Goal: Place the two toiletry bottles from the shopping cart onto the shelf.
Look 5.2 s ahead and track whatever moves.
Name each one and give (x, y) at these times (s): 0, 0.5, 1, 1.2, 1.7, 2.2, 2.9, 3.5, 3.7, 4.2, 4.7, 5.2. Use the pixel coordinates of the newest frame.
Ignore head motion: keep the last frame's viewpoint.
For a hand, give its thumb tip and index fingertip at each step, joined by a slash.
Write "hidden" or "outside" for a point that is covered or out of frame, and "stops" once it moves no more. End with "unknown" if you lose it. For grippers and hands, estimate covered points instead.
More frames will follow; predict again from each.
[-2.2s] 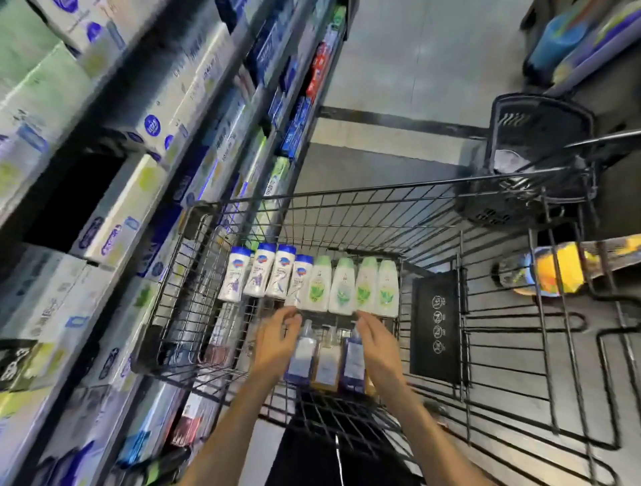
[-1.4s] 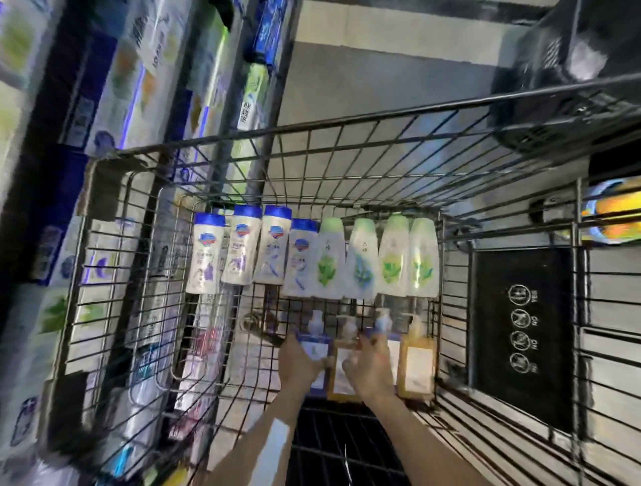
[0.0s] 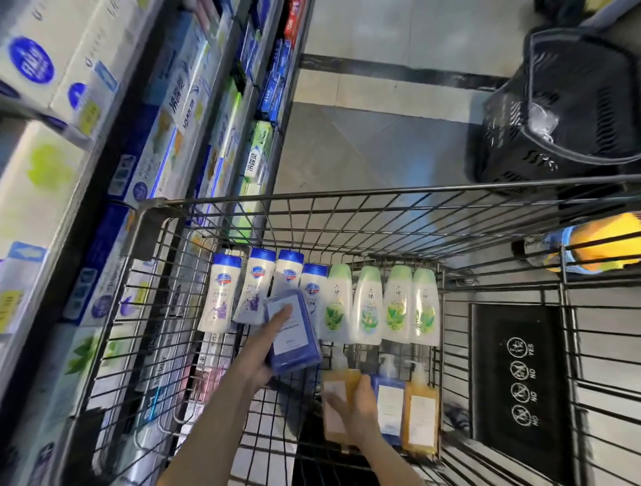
blue pump bottle: (291, 331) (283, 277) hidden hidden hidden hidden hidden hidden hidden hidden hidden hidden
amber pump bottle: (340, 405) (366, 286) hidden hidden hidden hidden hidden hidden hidden hidden hidden hidden
left hand: (291, 311)/(298, 315) (275, 244)/(294, 248) unknown
right hand: (326, 394)/(347, 384) (347, 266)/(345, 248) unknown

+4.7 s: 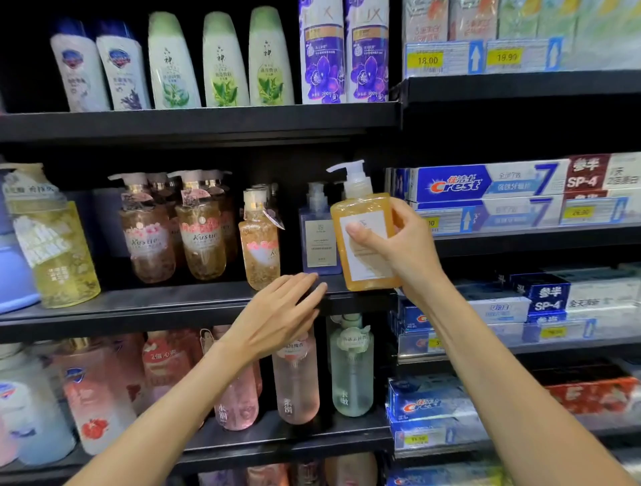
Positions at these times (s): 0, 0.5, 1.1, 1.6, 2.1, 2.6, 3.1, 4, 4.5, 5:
amber pump bottle: (367, 241) (352, 254) (355, 248) (357, 248) (355, 245) (351, 243) (357, 244) (355, 241) stops
left hand: (315, 303)/(317, 283) (307, 306)/(312, 292) (309, 306)/(311, 294) (310, 307)/(308, 294) (310, 306)/(307, 294) (311, 304)/(308, 296) (311, 235)/(302, 206) (295, 232)/(297, 227) (294, 234)/(296, 227) (300, 237)/(298, 228)
right hand: (345, 225)/(364, 208) (338, 243)/(372, 205) (348, 243)/(371, 215) (355, 234)/(369, 209) (337, 234)/(368, 215) (336, 234)/(363, 214) (360, 225)/(374, 220) (367, 218)/(366, 206) (365, 224)/(367, 207) (367, 227)/(369, 208)

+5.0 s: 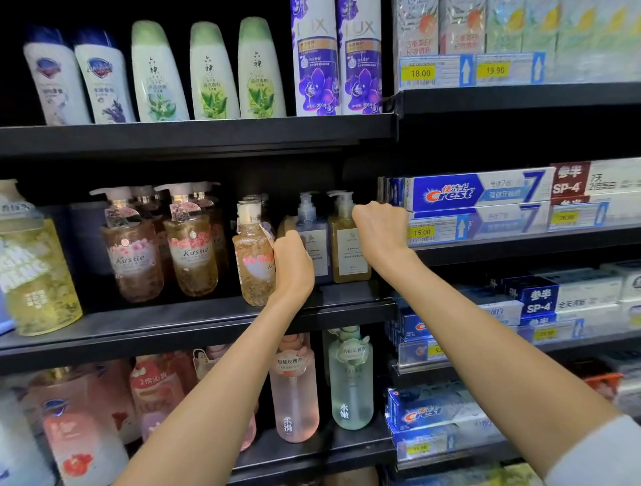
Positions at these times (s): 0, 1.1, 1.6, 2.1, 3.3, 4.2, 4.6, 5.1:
left hand: (295, 248)/(292, 239) outside outside outside outside outside outside outside
right hand: (363, 236)/(364, 217) outside unknown

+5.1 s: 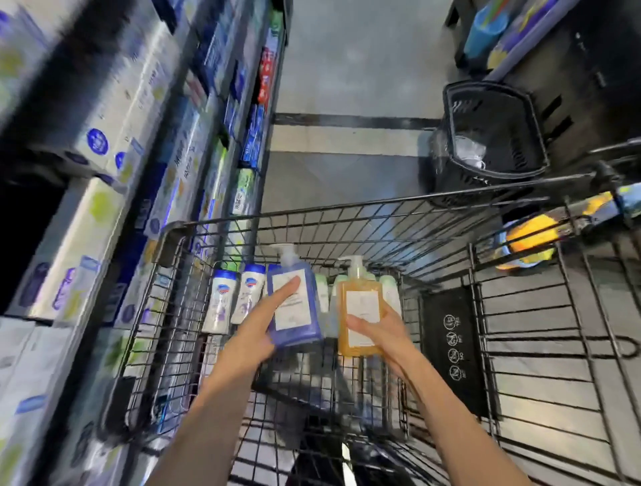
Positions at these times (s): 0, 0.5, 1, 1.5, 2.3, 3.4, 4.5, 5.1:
blue pump bottle: (293, 304) (57, 443) hidden hidden hidden hidden hidden hidden
amber pump bottle: (361, 317) (242, 369) hidden hidden hidden hidden hidden hidden
left hand: (301, 286)/(305, 288) (16, 428)/(58, 400) unknown
right hand: (343, 319)/(352, 297) (174, 390)/(199, 324) unknown

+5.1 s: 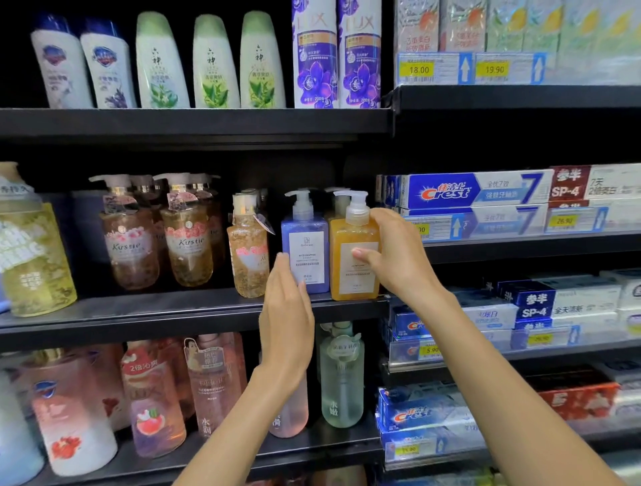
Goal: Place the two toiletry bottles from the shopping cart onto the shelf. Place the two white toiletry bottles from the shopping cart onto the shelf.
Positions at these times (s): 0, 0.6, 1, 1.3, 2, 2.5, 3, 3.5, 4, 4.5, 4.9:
left hand: (299, 283)/(283, 251) (305, 315)/(312, 297) (306, 316)/(312, 298) (307, 316)/(312, 298) (306, 315)/(311, 298) (330, 361)/(337, 341) outside outside outside outside outside
right hand: (350, 244)/(358, 216) (353, 241)/(364, 222) (355, 237)/(362, 219) (353, 237)/(359, 212) (351, 236)/(360, 213) (421, 307)/(413, 297) outside outside outside outside outside

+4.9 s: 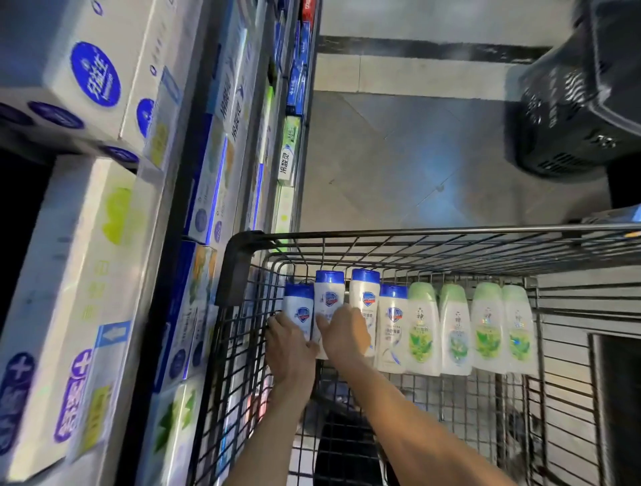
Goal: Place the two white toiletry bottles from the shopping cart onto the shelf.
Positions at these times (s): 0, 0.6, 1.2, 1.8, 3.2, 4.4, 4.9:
white bottle with blue cap: (297, 321) (293, 365) (319, 443) hidden hidden hidden hidden
white bottle with blue cap: (329, 312) (323, 319) (455, 422) hidden hidden hidden hidden
left hand: (315, 339)/(281, 316) (314, 375)/(280, 361) outside/(340, 451) unknown
right hand: (318, 316)/(337, 314) (313, 322)/(337, 311) (425, 441)/(413, 414) unknown

